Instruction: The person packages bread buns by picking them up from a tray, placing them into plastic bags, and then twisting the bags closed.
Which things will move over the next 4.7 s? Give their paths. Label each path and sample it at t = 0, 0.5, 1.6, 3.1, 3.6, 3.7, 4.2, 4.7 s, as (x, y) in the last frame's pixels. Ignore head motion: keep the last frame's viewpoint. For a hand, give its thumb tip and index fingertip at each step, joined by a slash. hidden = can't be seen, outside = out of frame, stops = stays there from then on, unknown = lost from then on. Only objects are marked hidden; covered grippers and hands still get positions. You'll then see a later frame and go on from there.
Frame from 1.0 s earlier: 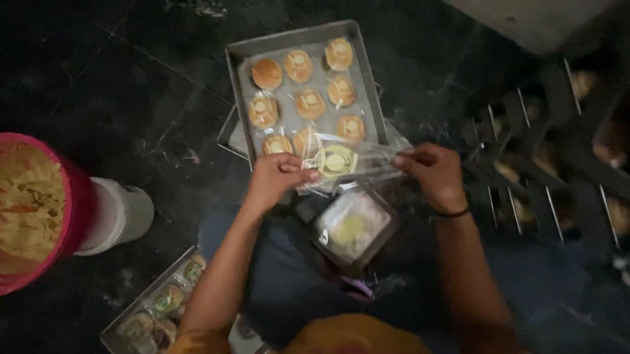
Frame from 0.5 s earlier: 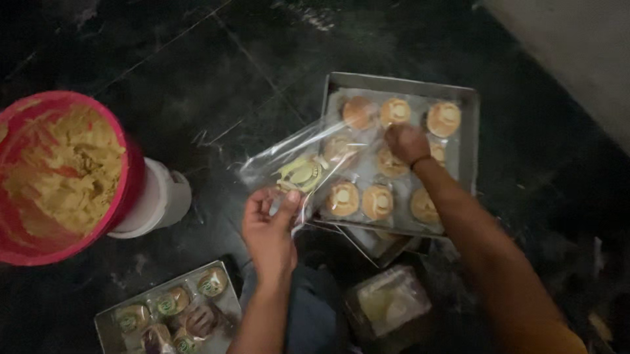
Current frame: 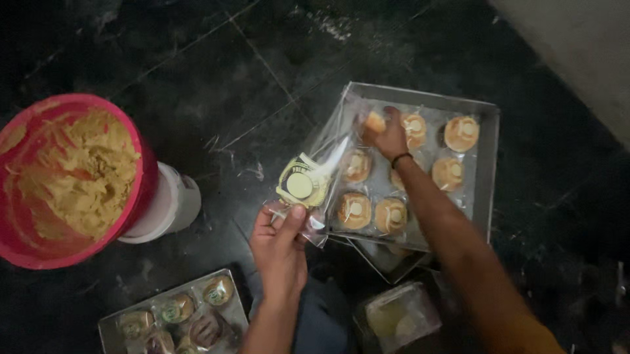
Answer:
clear plastic bag with yellow label: (306, 179) (411, 246) (420, 282) outside outside outside outside outside
round golden bread bun: (374, 123) (529, 267) (458, 353) outside outside outside outside outside
left hand: (297, 209)/(286, 202) (371, 248)/(365, 219) (427, 339)/(420, 278) outside/(357, 342) outside outside (307, 324)/(317, 315) (339, 335)/(339, 330)
right hand: (364, 131)/(381, 113) (548, 276)/(505, 236) (469, 353)/(452, 317) outside (398, 347)/(390, 348) outside/(377, 352) outside/(420, 349) (445, 348)/(427, 330)

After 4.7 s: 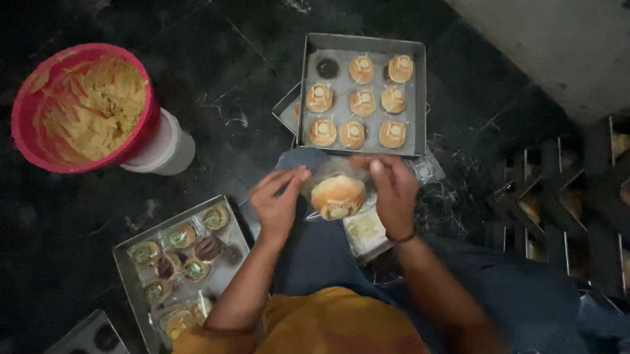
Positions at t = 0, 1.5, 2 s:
clear plastic bag with yellow label: (337, 193) (352, 83) (335, 28)
round golden bread bun: (337, 196) (352, 84) (335, 29)
left hand: (300, 182)/(300, 177) (341, 167)/(343, 159) (337, 154)/(337, 154)
right hand: (373, 170)/(363, 168) (369, 93)/(376, 78) (409, 130)/(407, 136)

